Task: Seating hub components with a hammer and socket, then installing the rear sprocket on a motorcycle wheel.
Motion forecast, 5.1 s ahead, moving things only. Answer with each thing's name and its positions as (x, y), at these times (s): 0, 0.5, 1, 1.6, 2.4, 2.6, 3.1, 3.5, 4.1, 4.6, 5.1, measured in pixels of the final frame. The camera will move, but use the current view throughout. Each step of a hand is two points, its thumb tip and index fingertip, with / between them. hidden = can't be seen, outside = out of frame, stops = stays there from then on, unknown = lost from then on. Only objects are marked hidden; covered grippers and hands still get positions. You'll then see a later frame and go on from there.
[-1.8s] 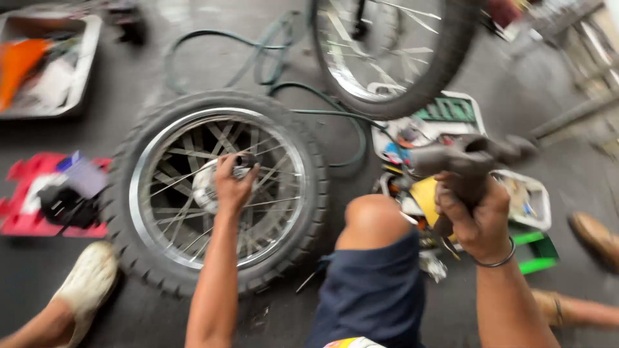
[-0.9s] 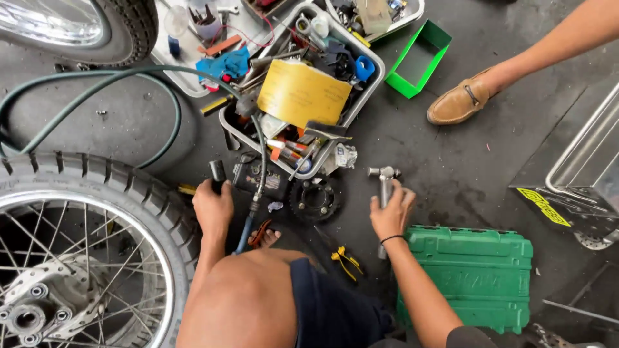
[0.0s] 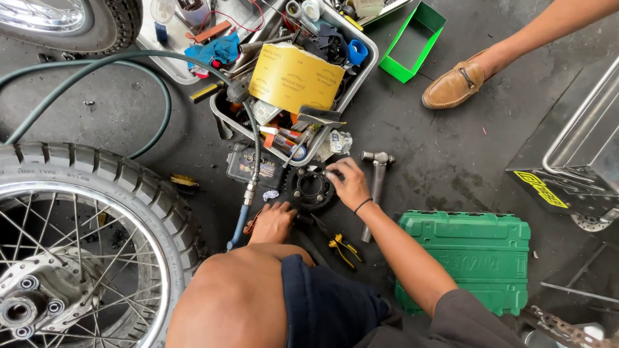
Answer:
black rear sprocket: (312, 187) (312, 187) (312, 186) (316, 186) (322, 174) (308, 158) (278, 166) (167, 196) (147, 236) (143, 244) (117, 251)
small sprocket bolt: hidden hidden hidden hidden hidden hidden hidden hidden (7, 277) (20, 272) hidden
left hand: (291, 218)/(294, 215) (295, 212)/(297, 201) (291, 198)/(287, 201) (303, 198)/(292, 201) (308, 190)/(293, 194) (300, 181)/(284, 188) (178, 212)/(191, 211) outside (5, 282)/(2, 280) outside/(7, 280) (10, 302)/outside
right hand: (328, 174)/(327, 169) (306, 206)/(303, 204) (333, 183)/(339, 176) (329, 196)/(344, 183) (338, 184)/(349, 158) (329, 159)/(330, 138) (285, 137)/(286, 133) (155, 159)/(156, 150) (142, 201)/(145, 197) (143, 210)/(145, 204) (108, 214)/(113, 212)

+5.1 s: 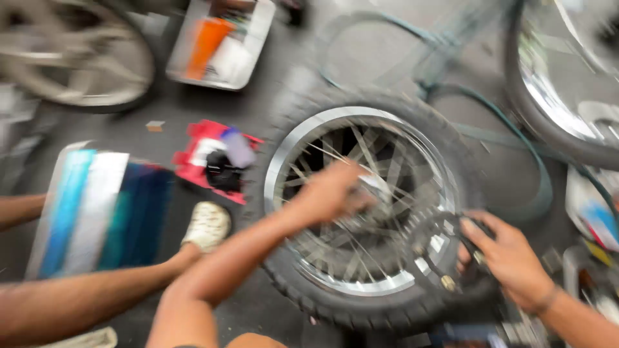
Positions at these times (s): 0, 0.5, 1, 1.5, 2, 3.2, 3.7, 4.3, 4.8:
black rear sprocket: (446, 251) (348, 190) (336, 186) (336, 183) (339, 185) (341, 188) (345, 192) (350, 193) (335, 189)
left hand: (370, 203)/(367, 175) (320, 199)/(316, 189) (308, 186)/(308, 175) (314, 198)/(311, 191) (321, 205)/(320, 200) (321, 198)/(317, 199) (326, 198)/(324, 194) (327, 200)/(321, 194) (324, 215)/(309, 178)
right hand: (467, 225)/(455, 220) (370, 163)/(364, 156) (349, 174)/(357, 162) (355, 169)/(351, 148) (355, 170)/(351, 151) (354, 171)/(348, 155) (355, 176)/(351, 163) (361, 176)/(358, 162) (349, 210)/(352, 167)

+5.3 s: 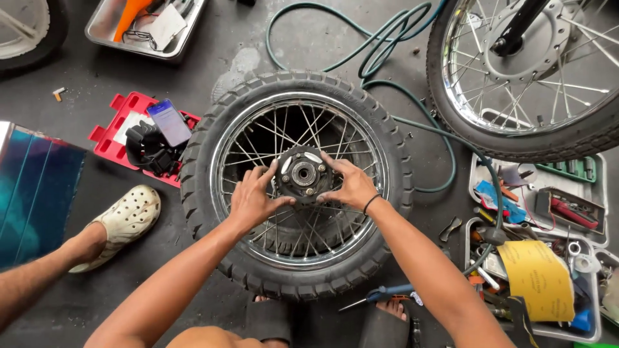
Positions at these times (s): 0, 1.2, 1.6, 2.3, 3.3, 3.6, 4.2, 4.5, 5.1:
black rear sprocket: (304, 174) (308, 176) (308, 177) (308, 174) (311, 172) (330, 155) (376, 160) (445, 199) (474, 294)
small sprocket bolt: hidden hidden hidden hidden hidden hidden hidden (340, 98) (441, 240)
left hand: (292, 201)/(275, 164) (291, 182)/(284, 180) (291, 183)/(285, 178) (282, 172)/(278, 163) (286, 168)/(283, 158) (300, 147)/(300, 140) (296, 144)/(296, 146) (332, 94)/(335, 88) (417, 250)/(438, 239)
right hand: (319, 202)/(322, 154) (337, 170)/(337, 165) (336, 173)/(337, 166) (334, 176)/(339, 171) (339, 172)/(344, 165) (360, 157)/(361, 144) (411, 166)/(413, 154) (484, 207)/(483, 190) (510, 320)/(513, 302)

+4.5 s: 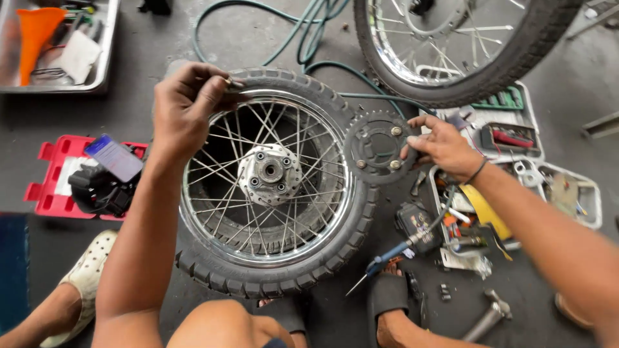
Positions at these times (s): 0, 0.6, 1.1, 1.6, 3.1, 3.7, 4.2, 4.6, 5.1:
black rear sprocket: (379, 147) (431, 220) (425, 234) (392, 244) (378, 249) (389, 253) (399, 246) (404, 236) (407, 233)
small sprocket bolt: (235, 84) (391, 184) hidden hidden hidden hidden hidden hidden hidden
left hand: (224, 82)/(226, 75) (374, 202)/(389, 184) (416, 222)/(412, 214) (378, 222)/(382, 219) (376, 245)/(370, 230) (385, 248)/(374, 231) (408, 252)/(398, 230) (410, 248)/(405, 224) (416, 245)/(403, 218)
right hand: (413, 141)/(408, 126) (465, 231)/(465, 215) (453, 242)/(451, 226) (416, 254)/(417, 238) (414, 207)/(415, 208) (419, 241)/(422, 232) (407, 243)/(410, 234) (416, 236)/(418, 232) (411, 234)/(414, 227)

